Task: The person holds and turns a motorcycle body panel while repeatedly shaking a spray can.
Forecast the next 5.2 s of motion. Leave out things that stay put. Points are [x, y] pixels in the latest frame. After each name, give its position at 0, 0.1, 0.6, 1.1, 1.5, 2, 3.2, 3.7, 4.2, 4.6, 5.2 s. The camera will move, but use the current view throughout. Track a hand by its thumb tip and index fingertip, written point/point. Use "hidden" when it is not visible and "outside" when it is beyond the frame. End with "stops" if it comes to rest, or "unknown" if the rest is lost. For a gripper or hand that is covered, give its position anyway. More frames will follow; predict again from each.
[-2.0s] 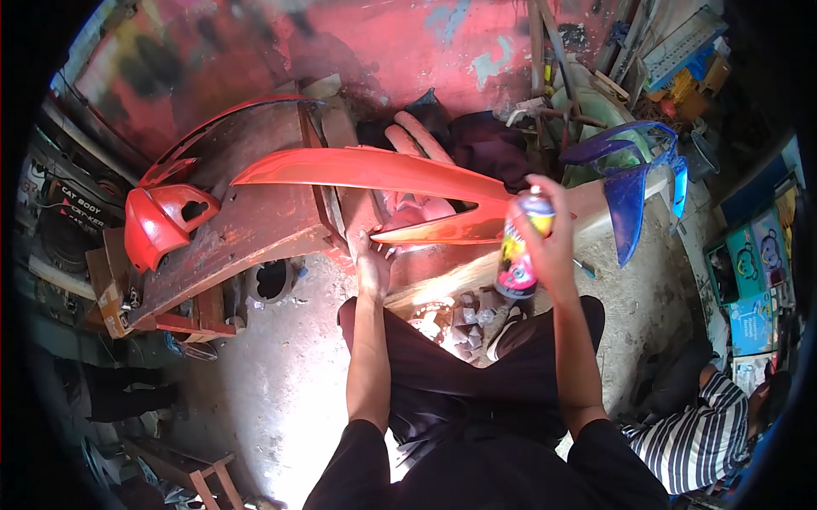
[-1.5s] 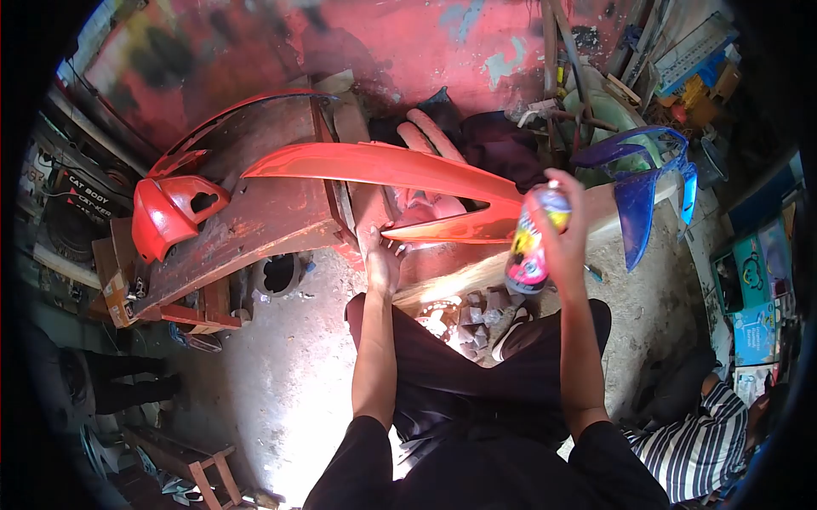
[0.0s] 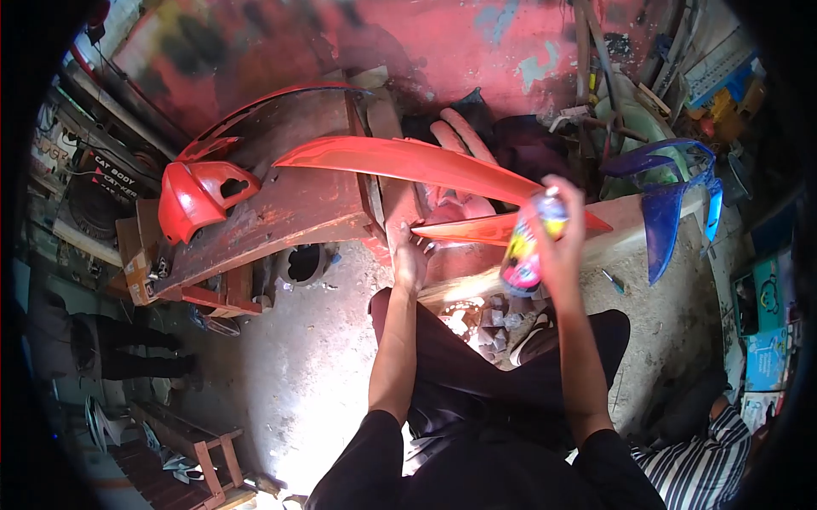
long red motorcycle side panel: [447, 168] [447, 167] [444, 167] [446, 168] [454, 170] [463, 175] [466, 175] [465, 174] [466, 176] [466, 177] [480, 178]
yellow and pink spray paint can: [532, 244] [558, 216] [533, 199] [537, 217] [520, 247] [562, 268] [635, 278] [603, 292] [607, 293] stops
left hand: [402, 224]/[423, 221] [402, 223]/[422, 220] [402, 223]/[423, 221] [402, 223]/[424, 220] [402, 223]/[422, 220] [402, 222]/[421, 221] [403, 223]/[417, 221] [402, 223]/[419, 221] [405, 223]/[421, 220] [393, 219]/[410, 217] [363, 153]/[391, 139]
right hand: [530, 207]/[548, 182] [563, 172]/[582, 155] [528, 153]/[549, 139] [534, 174]/[551, 162] [513, 213]/[530, 191] [562, 237]/[576, 224] [644, 247]/[659, 239] [601, 268]/[620, 246] [606, 267]/[627, 245] [609, 261]/[627, 243] [609, 266]/[625, 251]

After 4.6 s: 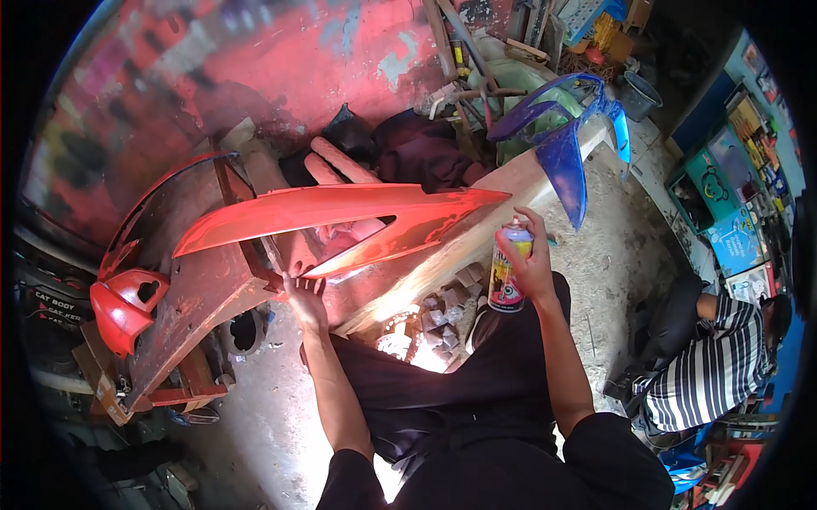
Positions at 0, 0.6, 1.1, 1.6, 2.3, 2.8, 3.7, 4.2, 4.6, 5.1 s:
long red motorcycle side panel: [337, 205] [347, 203] [341, 201] [339, 214] [327, 218] [323, 217] [321, 216] [330, 211] [332, 206] [333, 203]
yellow and pink spray paint can: [511, 265] [518, 264] [505, 262] [528, 261] [585, 230] [585, 224] [509, 237] [531, 236] [487, 259] [492, 256]
left hand: [282, 274]/[299, 264] [228, 225]/[252, 199] [227, 217]/[253, 191] [211, 228]/[238, 183] [180, 257]/[196, 213] [172, 268]/[184, 225] [181, 255]/[197, 207] [182, 255]/[197, 209] [188, 249]/[201, 205] [188, 247]/[203, 205]
right hand: [500, 238]/[516, 211] [506, 241]/[520, 218] [491, 242]/[504, 219] [517, 236]/[530, 218] [584, 194]/[600, 183] [584, 187]/[600, 174] [497, 202]/[519, 179] [524, 203]/[541, 189] [467, 236]/[481, 212] [479, 230]/[494, 205]

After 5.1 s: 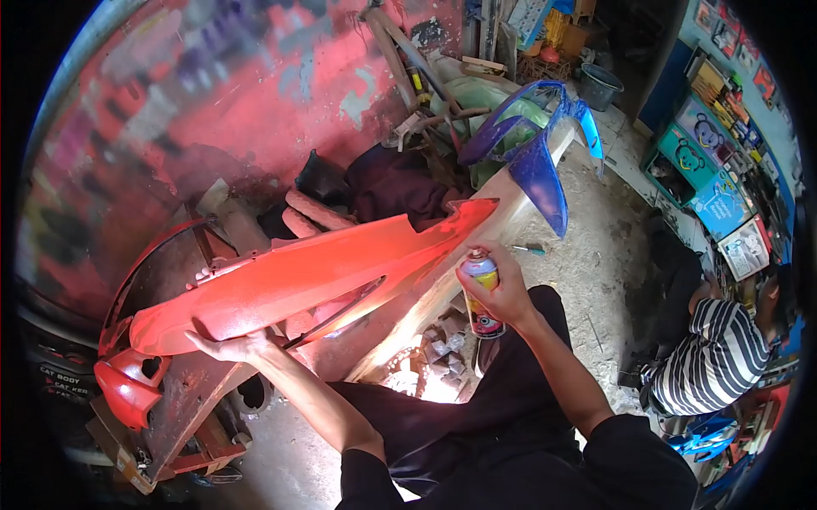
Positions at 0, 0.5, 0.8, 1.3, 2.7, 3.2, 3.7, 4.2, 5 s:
long red motorcycle side panel: [318, 266] [316, 268] [320, 269] [320, 270] [314, 275] [311, 276] [309, 277] [302, 280] [306, 284]
yellow and pink spray paint can: [483, 293] [503, 268] [494, 274] [503, 262] [484, 296] [491, 296] [517, 296] [523, 264] [468, 272]
left hand: [185, 332]/[191, 286] [193, 325]/[201, 281] [199, 322]/[208, 282] [196, 324]/[203, 285] [187, 342]/[193, 297] [185, 342]/[190, 298] [184, 344]/[190, 297] [187, 342]/[192, 297] [194, 333]/[202, 284]
right hand: [466, 269]/[476, 243] [486, 240]/[503, 214] [475, 251]/[489, 226] [485, 235]/[497, 211] [462, 278]/[471, 250] [469, 274]/[477, 245] [502, 272]/[513, 243] [504, 234]/[520, 201] [443, 245]/[458, 206]

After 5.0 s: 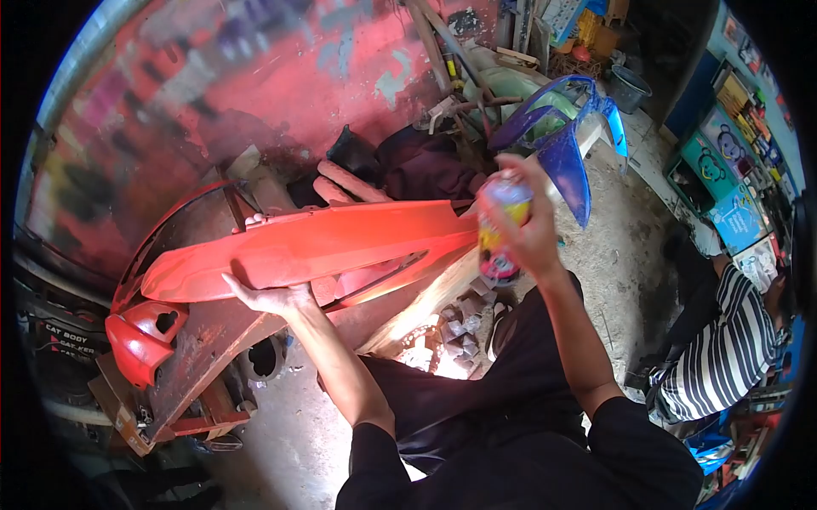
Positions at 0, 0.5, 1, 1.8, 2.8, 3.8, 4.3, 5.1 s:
long red motorcycle side panel: [342, 237] [354, 235] [358, 235] [351, 236] [357, 230] [364, 231] [357, 233] [319, 265]
yellow and pink spray paint can: [503, 229] [451, 256] [456, 257] [519, 220] [539, 250] [536, 240] [567, 215] [557, 219]
left hand: [224, 276]/[237, 231] [238, 263]/[258, 219] [245, 255]/[265, 214] [230, 270]/[246, 228] [220, 280]/[231, 242] [226, 272]/[241, 234] [220, 280]/[230, 242] [185, 344]/[178, 290]
right hand: [482, 202]/[497, 168] [424, 240]/[432, 202] [429, 239]/[436, 204] [506, 188]/[527, 155] [553, 205]/[530, 205] [528, 223]/[545, 180] [561, 189]/[577, 157] [539, 194]/[546, 171]

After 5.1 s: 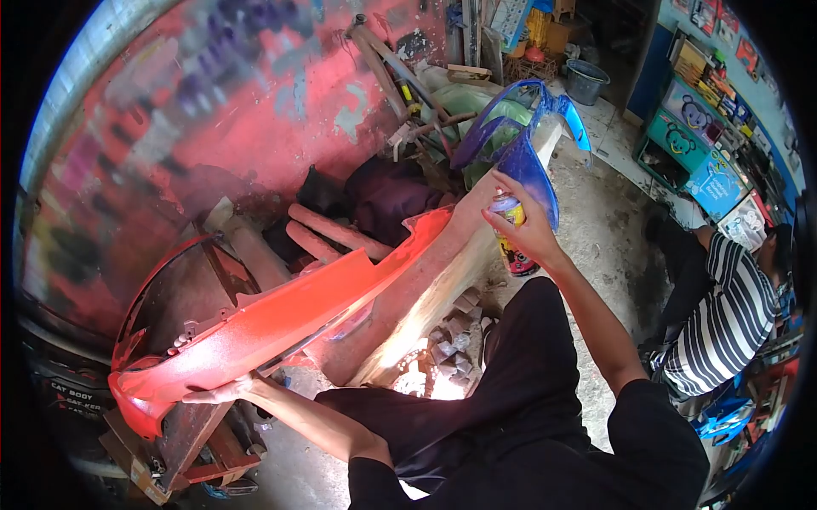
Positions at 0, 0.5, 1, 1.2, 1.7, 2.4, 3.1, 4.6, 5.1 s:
yellow and pink spray paint can: [512, 235] [501, 251] [491, 261] [520, 215] [480, 261] [509, 238] [500, 254] [527, 225] [511, 247]
left hand: [182, 396]/[170, 348] [181, 394]/[171, 349] [182, 392]/[173, 344] [183, 391]/[174, 347] [185, 387]/[175, 340] [182, 383]/[176, 342] [183, 380]/[177, 340] [182, 379]/[179, 343] [184, 376]/[181, 333]
right hand: [489, 214]/[494, 188] [476, 235]/[478, 212] [472, 233]/[476, 212] [504, 183]/[513, 164] [459, 238]/[463, 204] [501, 209]/[520, 178] [489, 230]/[494, 197] [511, 197]/[522, 176] [492, 225]/[503, 196]

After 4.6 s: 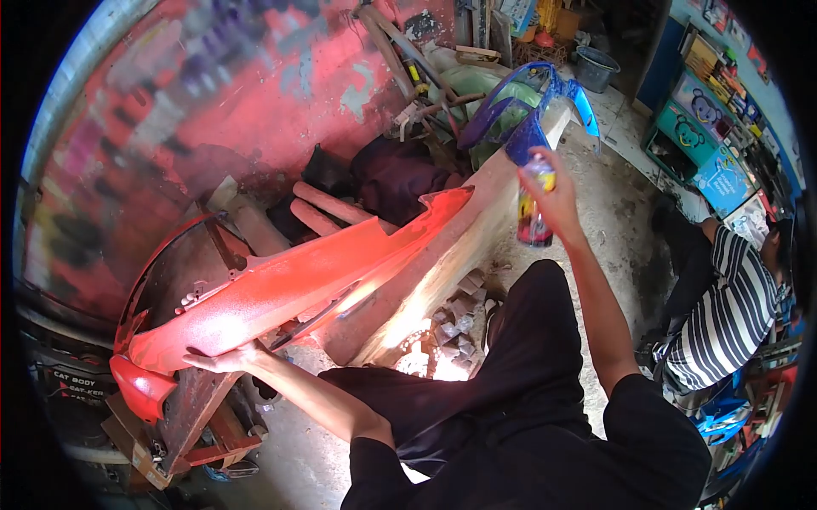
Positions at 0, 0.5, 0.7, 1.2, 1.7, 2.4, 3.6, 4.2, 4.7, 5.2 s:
long red motorcycle side panel: [304, 274] [305, 274] [306, 273] [310, 269] [316, 267] [321, 261] [321, 269] [319, 268] [323, 271] [328, 283]
yellow and pink spray paint can: [536, 203] [519, 223] [495, 258] [482, 276] [471, 280] [494, 254] [471, 287] stops
left hand: [182, 357]/[180, 320] [185, 354]/[182, 310] [186, 352]/[184, 303] [188, 345]/[187, 305] [191, 340]/[191, 294] [203, 325]/[211, 274] [226, 331]/[227, 280] [229, 332]/[227, 288] [232, 329]/[232, 296] [241, 324]/[243, 291]
right hand: [520, 174]/[531, 153] [501, 200]/[512, 172] [472, 240]/[479, 209] [462, 255]/[466, 225] [450, 259]/[454, 231] [476, 231]/[492, 196] [456, 268]/[462, 242] [456, 267]/[458, 248] stops

